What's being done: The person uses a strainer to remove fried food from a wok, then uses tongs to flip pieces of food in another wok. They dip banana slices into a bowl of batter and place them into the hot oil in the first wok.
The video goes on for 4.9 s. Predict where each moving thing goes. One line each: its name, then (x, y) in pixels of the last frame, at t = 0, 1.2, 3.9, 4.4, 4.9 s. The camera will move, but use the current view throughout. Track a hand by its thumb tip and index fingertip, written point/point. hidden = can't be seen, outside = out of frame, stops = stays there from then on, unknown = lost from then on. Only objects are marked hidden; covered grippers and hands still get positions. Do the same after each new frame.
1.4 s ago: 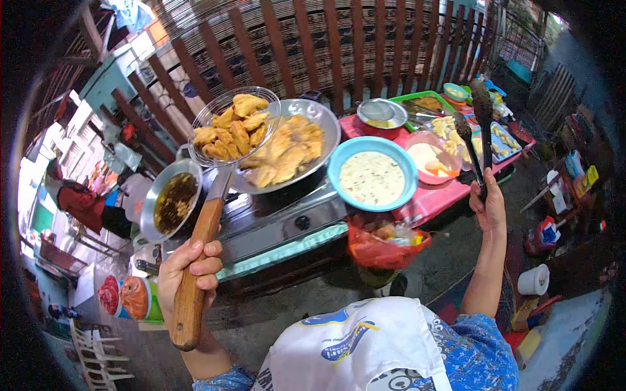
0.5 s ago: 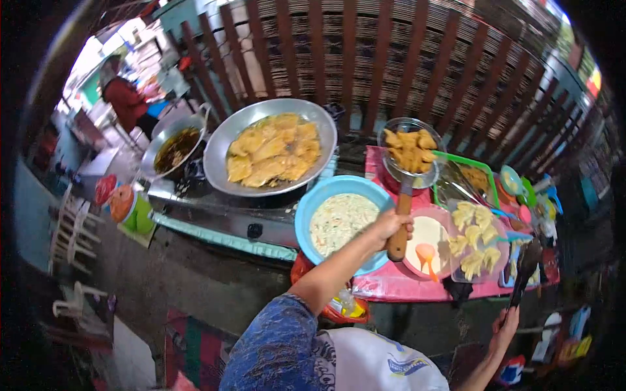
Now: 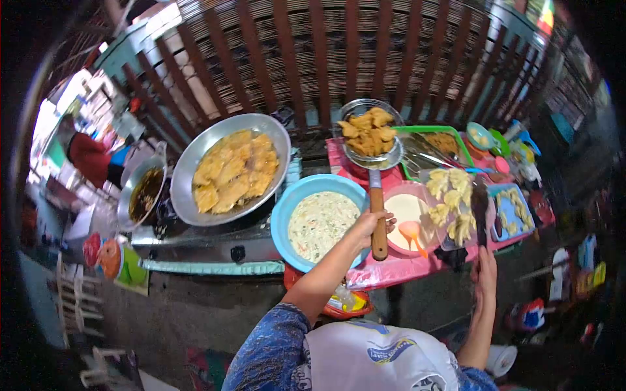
wooden-handled wire skimmer with fritters: (370, 135) (382, 129) hidden hidden (294, 155)
black tongs: (480, 215) (429, 145) hidden hidden hidden
left hand: (387, 206)/(387, 205) (400, 212)/(392, 214) unknown
right hand: (482, 244)/(477, 245) (408, 156)/(409, 160) unknown

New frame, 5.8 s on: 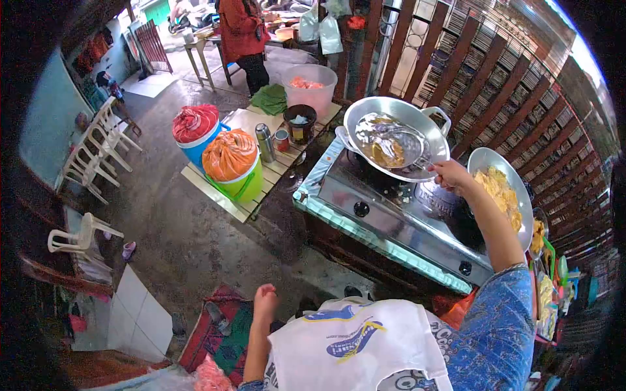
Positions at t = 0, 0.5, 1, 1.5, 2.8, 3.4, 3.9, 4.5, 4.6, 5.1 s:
small metal mesh strainer: (396, 147) (392, 130) (422, 110) (392, 134) (396, 134) (391, 126) (434, 128) (390, 135) (387, 131) (412, 127)
left hand: (273, 291)/(272, 283) (269, 317)/(268, 313) (284, 324)/(281, 321) stops
right hand: (433, 165)/(428, 168) (431, 149)/(425, 152) (461, 127)/(456, 121) (428, 151)/(423, 152) (432, 151)/(427, 147) (430, 147)/(423, 148) (471, 144)/(467, 138) (416, 155)/(415, 155) (413, 151)/(409, 152) (448, 148)/(444, 146)

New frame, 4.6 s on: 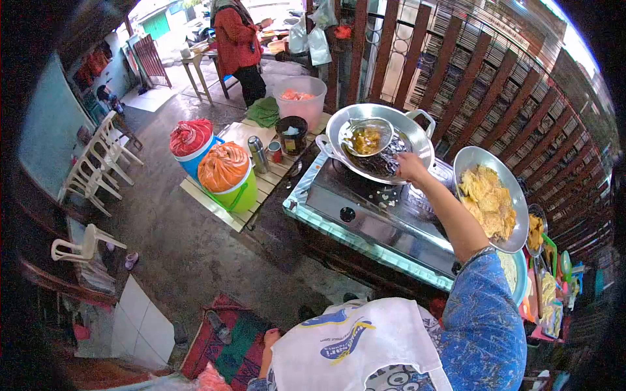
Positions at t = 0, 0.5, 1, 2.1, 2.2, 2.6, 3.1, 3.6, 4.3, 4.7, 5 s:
small metal mesh strainer: (369, 137) (392, 131) (405, 155) (414, 118) (413, 119) (377, 136) (362, 138) (388, 129) (397, 123) (391, 123) (398, 130)
right hand: (395, 155)/(393, 155) (429, 149)/(426, 147) (442, 165)/(439, 163) (450, 137)/(444, 128) (451, 137)/(444, 127) (412, 152)/(409, 146) (399, 157)/(393, 156) (415, 165)/(413, 155) (420, 160)/(418, 150) (420, 160)/(415, 150) (434, 158)/(428, 149)

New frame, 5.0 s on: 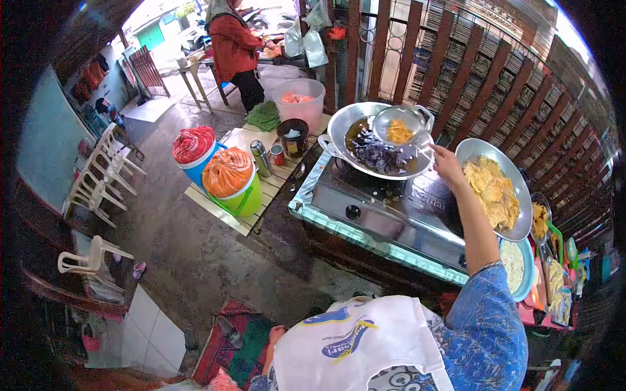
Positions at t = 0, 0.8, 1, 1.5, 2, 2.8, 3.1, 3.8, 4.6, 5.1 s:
small metal mesh strainer: (398, 126) (376, 127) (367, 130) (406, 119) (390, 138) (381, 132) (423, 118) (373, 144) (422, 136) (375, 146)
right hand: (434, 151)/(428, 143) (407, 145)/(402, 138) (396, 149)/(393, 142) (437, 140)/(431, 127) (425, 153)/(418, 145) (418, 148)/(412, 142) (454, 137)/(447, 125) (410, 159)/(404, 155) (456, 151)/(447, 141) (412, 165)/(405, 158)

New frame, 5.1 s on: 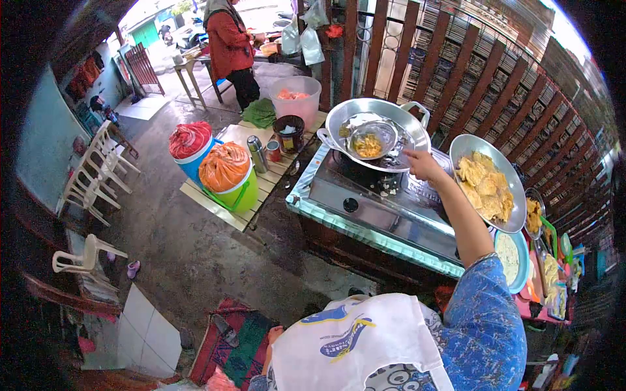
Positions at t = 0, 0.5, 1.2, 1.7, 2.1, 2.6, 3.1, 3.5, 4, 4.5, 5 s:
small metal mesh strainer: (373, 140) (375, 129) (389, 117) (390, 117) (390, 114) (387, 125) (392, 132) (484, 134) (506, 185) (526, 201) (532, 205)
left hand: (282, 325)/(281, 323) (279, 326)/(277, 324) (269, 327)/(270, 324) (263, 326)/(265, 326) (270, 326)/(275, 331) (295, 331)/(295, 337) (308, 339)/(307, 345) (310, 343)/(312, 347) (394, 343)/(394, 343) (533, 310)/(529, 310) (553, 278)/(552, 280)
right hand: (409, 158)/(402, 151) (406, 159)/(403, 150) (407, 155)/(405, 145) (412, 155)/(410, 145) (413, 154)/(410, 143) (418, 156)/(415, 143) (411, 154)/(406, 145) (495, 171)/(489, 162) (510, 212)/(505, 215) (530, 214)/(528, 218) (531, 215)/(531, 222)

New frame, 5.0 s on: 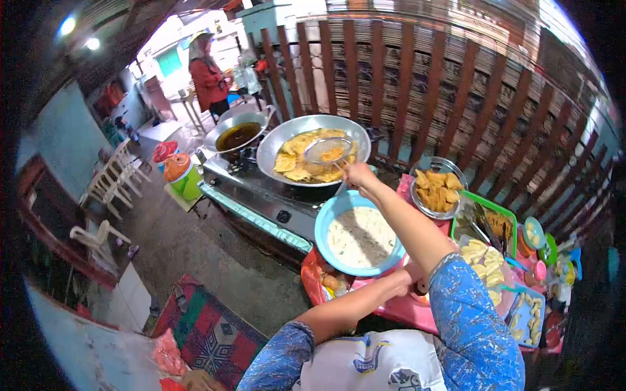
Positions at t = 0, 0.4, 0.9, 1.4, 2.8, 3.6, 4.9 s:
wooden-handled wire skimmer with fritters: (437, 190) (438, 191) (427, 158) (417, 156) (437, 181) (437, 185) (437, 187)
small metal mesh strainer: (329, 151) (345, 142) (458, 135) (453, 187) hidden hidden hidden
left hand: (436, 263)/(438, 268) (441, 261)/(443, 260) (435, 244)/(429, 246) (423, 245)/(417, 246) (436, 261)/(430, 262) (429, 263)/(426, 266) (429, 269)/(423, 261)
right hand: (343, 164)/(342, 172) (360, 161)/(356, 169) (474, 163)/(468, 165) (469, 211)/(463, 214) (453, 172)/(459, 170) (465, 195)/(468, 191) (466, 207)/(466, 201)

